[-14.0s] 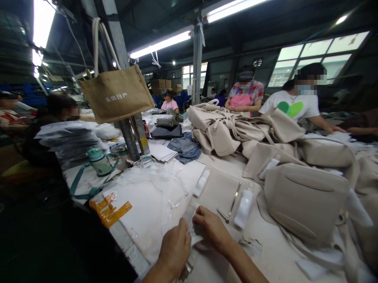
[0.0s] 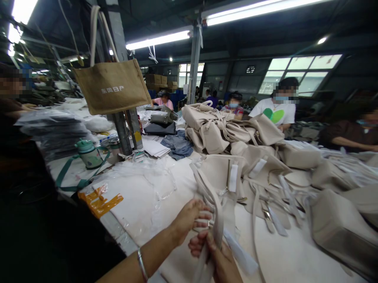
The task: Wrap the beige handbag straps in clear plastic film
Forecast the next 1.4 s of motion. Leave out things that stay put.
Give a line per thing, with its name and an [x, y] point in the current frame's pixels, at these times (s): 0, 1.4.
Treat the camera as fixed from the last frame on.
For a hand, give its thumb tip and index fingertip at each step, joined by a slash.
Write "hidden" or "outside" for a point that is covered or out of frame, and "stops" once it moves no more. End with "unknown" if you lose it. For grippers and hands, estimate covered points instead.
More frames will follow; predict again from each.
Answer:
clear plastic film: [151, 193] [140, 228]
left hand: [202, 203]/[205, 207] [139, 247]/[149, 242]
right hand: [213, 230]/[202, 232] [161, 277]/[164, 267]

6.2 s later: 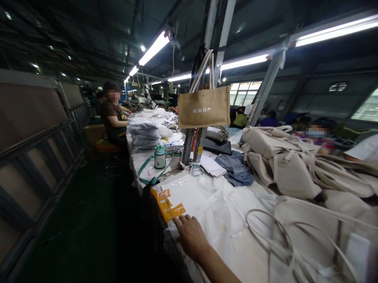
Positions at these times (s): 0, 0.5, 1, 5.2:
clear plastic film: [219, 224] [212, 216] [227, 242] [213, 192]
right hand: [178, 236]/[174, 222] [204, 217]/[201, 226] outside [218, 170]/[218, 171]

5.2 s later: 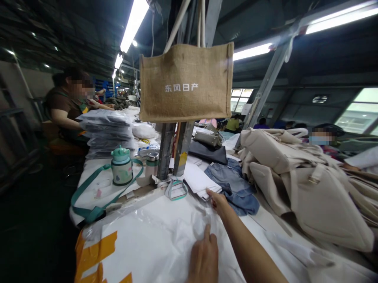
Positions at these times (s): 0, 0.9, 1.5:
left hand: [205, 249]/[214, 243] [202, 214]/[204, 207] [205, 203]/[204, 199]

